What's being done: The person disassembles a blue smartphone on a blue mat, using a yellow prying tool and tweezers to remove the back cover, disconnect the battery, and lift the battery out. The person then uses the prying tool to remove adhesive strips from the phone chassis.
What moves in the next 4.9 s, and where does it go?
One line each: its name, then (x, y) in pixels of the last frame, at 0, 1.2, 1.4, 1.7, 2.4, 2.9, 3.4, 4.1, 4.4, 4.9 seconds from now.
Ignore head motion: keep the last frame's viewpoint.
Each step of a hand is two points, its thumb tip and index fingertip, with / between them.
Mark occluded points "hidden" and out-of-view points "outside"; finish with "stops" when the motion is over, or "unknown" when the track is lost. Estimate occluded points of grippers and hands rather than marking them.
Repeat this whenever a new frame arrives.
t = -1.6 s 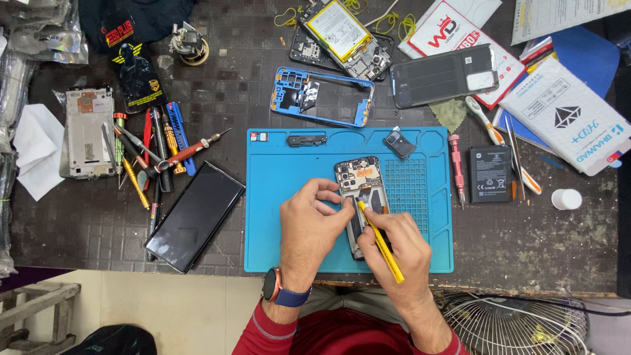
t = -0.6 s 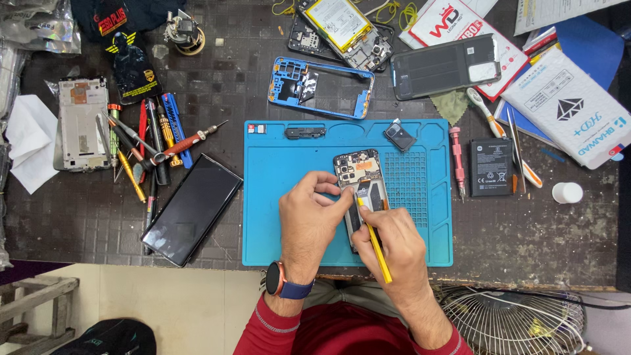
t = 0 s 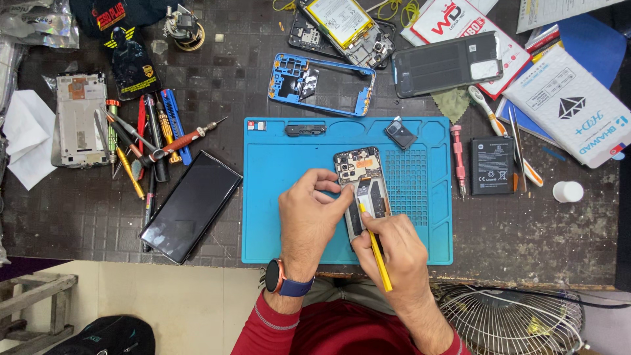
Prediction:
yellow prying tool: (376, 248) (392, 276) (402, 244) (395, 233) (388, 241) (387, 253) (390, 257) (394, 271) (395, 276) (435, 274)
right hand: (365, 233)/(368, 219) (378, 256)/(380, 241) (389, 227)/(394, 214) (383, 218)/(388, 205) (376, 225)/(382, 215) (375, 236)/(379, 223) (376, 241)/(380, 230) (382, 254)/(384, 239) (384, 258)/(386, 245) (416, 254)/(423, 239)

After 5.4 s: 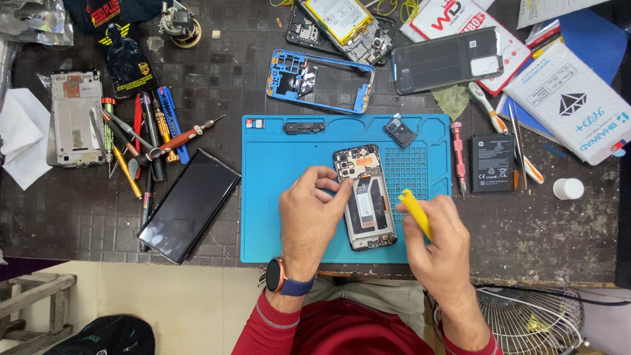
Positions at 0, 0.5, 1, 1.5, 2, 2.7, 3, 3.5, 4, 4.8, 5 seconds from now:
yellow prying tool: (418, 215) (364, 170) (354, 169) (354, 176) (370, 218) (442, 209) (474, 221) (463, 225) (435, 236) (420, 265) (417, 250)
left hand: (350, 182)/(334, 177) (350, 181)/(333, 175) (348, 180)/(333, 173) (348, 181)/(332, 172) (349, 180)/(332, 175) (353, 183)/(341, 178) (382, 241)/(366, 215) (368, 214)/(363, 201) (364, 221)/(366, 214) (357, 224)/(358, 218) (356, 222)/(357, 217)
right hand: (409, 215)/(409, 205) (371, 183)/(376, 169) (371, 180)/(376, 162) (368, 185)/(370, 165) (389, 230)/(383, 210) (427, 219)/(430, 208) (459, 232)/(443, 225) (446, 238)/(430, 224) (425, 241)/(414, 229) (403, 264)/(402, 251) (399, 250)/(402, 238)

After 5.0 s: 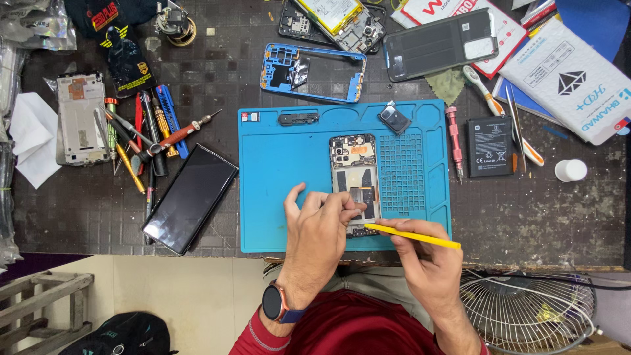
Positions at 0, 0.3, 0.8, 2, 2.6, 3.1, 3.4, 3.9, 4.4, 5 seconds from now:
yellow prying tool: (413, 236) (400, 232) (400, 233) (399, 244) (403, 251) (395, 253) (399, 251) (408, 247) (425, 238) (431, 237)
translucent adhesive strip: (356, 205) (356, 206) (357, 207) (358, 203) (359, 206) (359, 203) (357, 200) (342, 205) (211, 171) hidden
left hand: (350, 209)/(351, 204) (346, 209)/(352, 202) (349, 209)/(353, 204) (349, 204)/(351, 203) (351, 204)/(350, 199) (355, 196)/(355, 198) (351, 192)/(355, 194) (337, 194)/(342, 195) (202, 175)/(181, 196) (128, 158)/(88, 107)
right hand: (395, 236)/(397, 225) (386, 231)/(390, 222) (386, 231)/(390, 224) (383, 235)/(391, 230) (385, 238)/(394, 234) (381, 240)/(385, 237) (384, 239)/(392, 236) (391, 234)/(400, 230) (407, 232)/(418, 225) (412, 231)/(423, 223)

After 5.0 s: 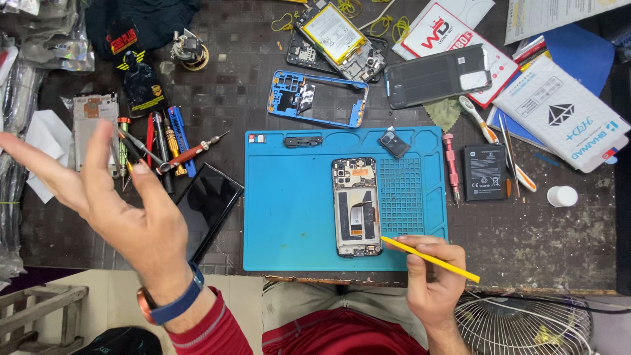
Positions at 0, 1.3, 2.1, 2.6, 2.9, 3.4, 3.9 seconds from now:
yellow prying tool: (431, 259) (362, 256) (393, 237) (409, 231) (401, 221) (412, 234) (422, 228)
opened smartphone chassis with black screen: (357, 207) (360, 208) (360, 207) (357, 209) (355, 200) (380, 212) (379, 218)
left hand: (145, 177)/(113, 129) (341, 238)/(339, 185) (344, 230)/(331, 181) (338, 213)/(331, 214) (346, 210)/(341, 211) (333, 215)/(335, 201) (331, 181)/(369, 151)
right hand: (412, 252)/(423, 245) (380, 266)/(385, 259) (395, 242)/(397, 225) (391, 235)/(397, 224) (373, 241)/(379, 208) (384, 263)/(388, 225) (408, 252)/(389, 223)

